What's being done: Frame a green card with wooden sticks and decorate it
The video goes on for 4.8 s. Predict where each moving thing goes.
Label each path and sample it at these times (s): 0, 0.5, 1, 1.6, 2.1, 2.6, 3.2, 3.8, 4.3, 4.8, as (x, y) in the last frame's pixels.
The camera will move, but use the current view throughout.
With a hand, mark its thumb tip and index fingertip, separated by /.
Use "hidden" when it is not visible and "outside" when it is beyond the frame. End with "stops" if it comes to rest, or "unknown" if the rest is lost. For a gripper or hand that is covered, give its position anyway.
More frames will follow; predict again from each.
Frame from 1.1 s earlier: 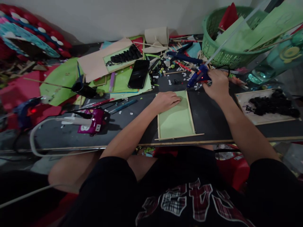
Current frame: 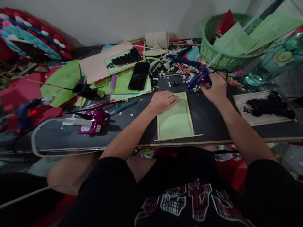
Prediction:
blue hot glue gun: (200, 77) (208, 71) (223, 69) (225, 70) (220, 70) (219, 71) (217, 73) stops
thin wooden stick: (151, 49) (151, 49) (151, 49) (151, 49) (151, 49) (152, 49) (154, 50) (151, 29) (168, 92) (168, 93)
left hand: (177, 99)/(176, 99) (156, 80)/(157, 78) unknown
right hand: (201, 86)/(202, 76) (203, 82)/(210, 71) (213, 81)/(228, 66) (214, 80)/(225, 69) (210, 80)/(222, 68) (209, 81)/(222, 69) (206, 82)/(218, 70) (206, 81)/(218, 69) stops

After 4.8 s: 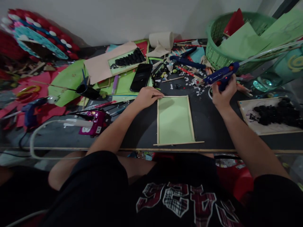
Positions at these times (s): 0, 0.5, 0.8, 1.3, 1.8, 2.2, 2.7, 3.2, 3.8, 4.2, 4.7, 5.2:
blue hot glue gun: (223, 74) (207, 79) (204, 81) (203, 81) (206, 79) (212, 74) (213, 74) (211, 75) (211, 75) (212, 77) (173, 77) (168, 81)
thin wooden stick: (170, 96) (167, 86) (167, 87) (168, 89) (171, 93) (171, 95) (171, 96) (171, 96) (171, 96) (171, 97) (168, 97) (166, 95)
left hand: (162, 96)/(166, 98) (157, 88)/(160, 89) (157, 87)/(159, 88) (158, 89)/(160, 89) (163, 93)/(165, 94) (163, 94)/(166, 95) (163, 97)/(165, 98) (163, 98)/(165, 99) (163, 99)/(166, 100) (157, 99)/(158, 95) (152, 98)/(153, 100) (152, 94)/(153, 96)
right hand: (211, 84)/(224, 70) (207, 88)/(209, 77) (208, 89)/(207, 79) (209, 88)/(206, 78) (208, 87)/(211, 76) (210, 85)/(217, 71) (211, 84)/(217, 71) (211, 85)/(217, 71) (210, 85)/(216, 71) (208, 86)/(215, 73) (179, 85)/(178, 74) (176, 86)/(173, 76)

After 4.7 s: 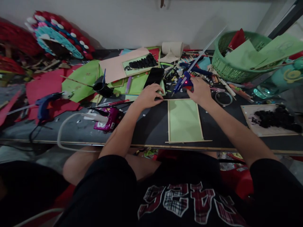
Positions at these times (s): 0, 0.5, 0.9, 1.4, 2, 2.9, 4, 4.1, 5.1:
blue hot glue gun: (184, 81) (178, 85) (178, 84) (187, 76) (229, 40) (235, 60) (243, 64) stops
green card framed with sticks: (185, 120) (185, 120) (185, 120) (185, 120) (185, 120) (185, 120) (187, 117) (189, 117) (192, 103)
thin wooden stick: (178, 99) (176, 97) (176, 97) (177, 99) (177, 99) (178, 99) (181, 96) (182, 96) (188, 79)
left hand: (163, 99)/(162, 101) (163, 96)/(163, 98) (163, 96)/(163, 98) (163, 98)/(163, 100) (162, 100)/(163, 101) (161, 97)/(162, 99) (172, 109)/(169, 111) (172, 108)/(168, 110) (180, 92)/(176, 98)
right hand: (187, 89)/(187, 79) (184, 90)/(182, 81) (185, 89)/(181, 81) (188, 86)/(190, 75) (224, 57)/(236, 44) (232, 67)/(234, 69) (200, 108)/(200, 108) (199, 110)/(201, 106) (208, 97)/(205, 97)

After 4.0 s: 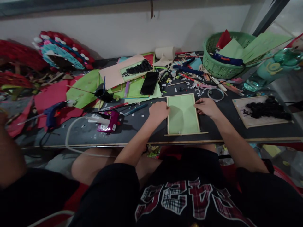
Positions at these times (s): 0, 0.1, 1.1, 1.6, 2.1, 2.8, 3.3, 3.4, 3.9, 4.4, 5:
green card framed with sticks: (182, 114) (184, 115) (185, 101) (184, 103) (186, 102) (184, 106) (184, 105) (183, 105) (169, 97) (168, 107) (161, 110)
thin wooden stick: (176, 95) (177, 96) (180, 79) (179, 81) (179, 80) (178, 84) (178, 83) (178, 83) (185, 80) (188, 103) (179, 104)
left hand: (168, 108)/(166, 110) (168, 108)/(165, 110) (174, 91)/(171, 97) (172, 94)/(168, 101) (172, 92)/(168, 102) (170, 95)/(166, 103) (173, 93)/(168, 101) (173, 93)/(168, 101) (168, 81)/(161, 85) (179, 94)/(175, 98) (167, 96)/(170, 97)
right hand: (194, 106)/(195, 105) (194, 107)/(196, 104) (199, 94)/(198, 94) (198, 95)/(195, 97) (199, 95)/(198, 96) (195, 99)/(197, 98) (197, 97)/(197, 97) (197, 98)/(197, 99) (195, 108)/(194, 103) (187, 98)/(188, 100) (187, 77)/(183, 66)

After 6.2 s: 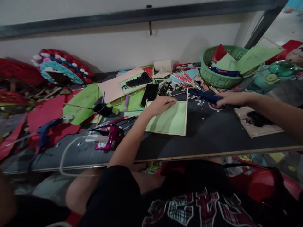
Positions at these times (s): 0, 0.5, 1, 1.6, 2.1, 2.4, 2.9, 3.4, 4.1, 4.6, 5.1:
blue hot glue gun: (227, 73) (227, 73) (227, 73) (227, 73) (227, 73) (227, 73) (227, 73) (227, 73) (227, 73) (228, 61) (230, 49)
green card framed with sticks: (168, 118) (173, 121) (173, 121) (173, 120) (173, 120) (173, 120) (173, 121) (170, 122) (171, 127) stops
thin wooden stick: (187, 112) (190, 116) (190, 117) (191, 115) (191, 115) (191, 114) (191, 115) (189, 117) (189, 122) stops
blue-handled cutters: (206, 96) (205, 107) (204, 106) (203, 105) (203, 105) (202, 103) (201, 104) (202, 97) (190, 89) (183, 85) (183, 85)
left hand: (174, 103)/(178, 103) (180, 106)/(183, 108) (180, 105)/(183, 107) (180, 105)/(181, 107) (179, 105)/(180, 107) (180, 106)/(181, 108) (179, 106)/(180, 109) (175, 106)/(176, 108) (179, 113)/(179, 111) (179, 111)/(179, 109) (184, 118)/(184, 107)
right hand: (213, 107)/(213, 107) (215, 115)/(211, 115) (211, 112)/(214, 113) (206, 111)/(216, 112) (205, 111)/(210, 109) (206, 108)/(213, 108) (204, 109)/(211, 105) (204, 102)/(213, 99) unknown

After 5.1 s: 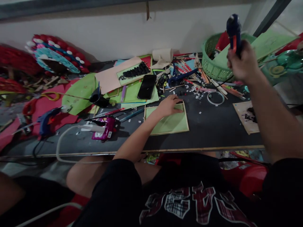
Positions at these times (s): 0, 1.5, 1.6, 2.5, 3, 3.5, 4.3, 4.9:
blue hot glue gun: (235, 35) (200, 92) (199, 92) (199, 92) (199, 92) (209, 85) stops
left hand: (182, 111)/(182, 100) (181, 111)/(182, 101) (182, 111)/(182, 101) (184, 113)/(182, 101) (184, 113)/(182, 102) (183, 113)/(184, 102) (185, 111)/(186, 107) (182, 114)/(186, 118)
right hand: (227, 55)/(229, 53) (199, 98)/(205, 91) (199, 99)/(205, 91) (201, 98)/(203, 90) (201, 98)/(202, 90) (207, 92)/(214, 85) stops

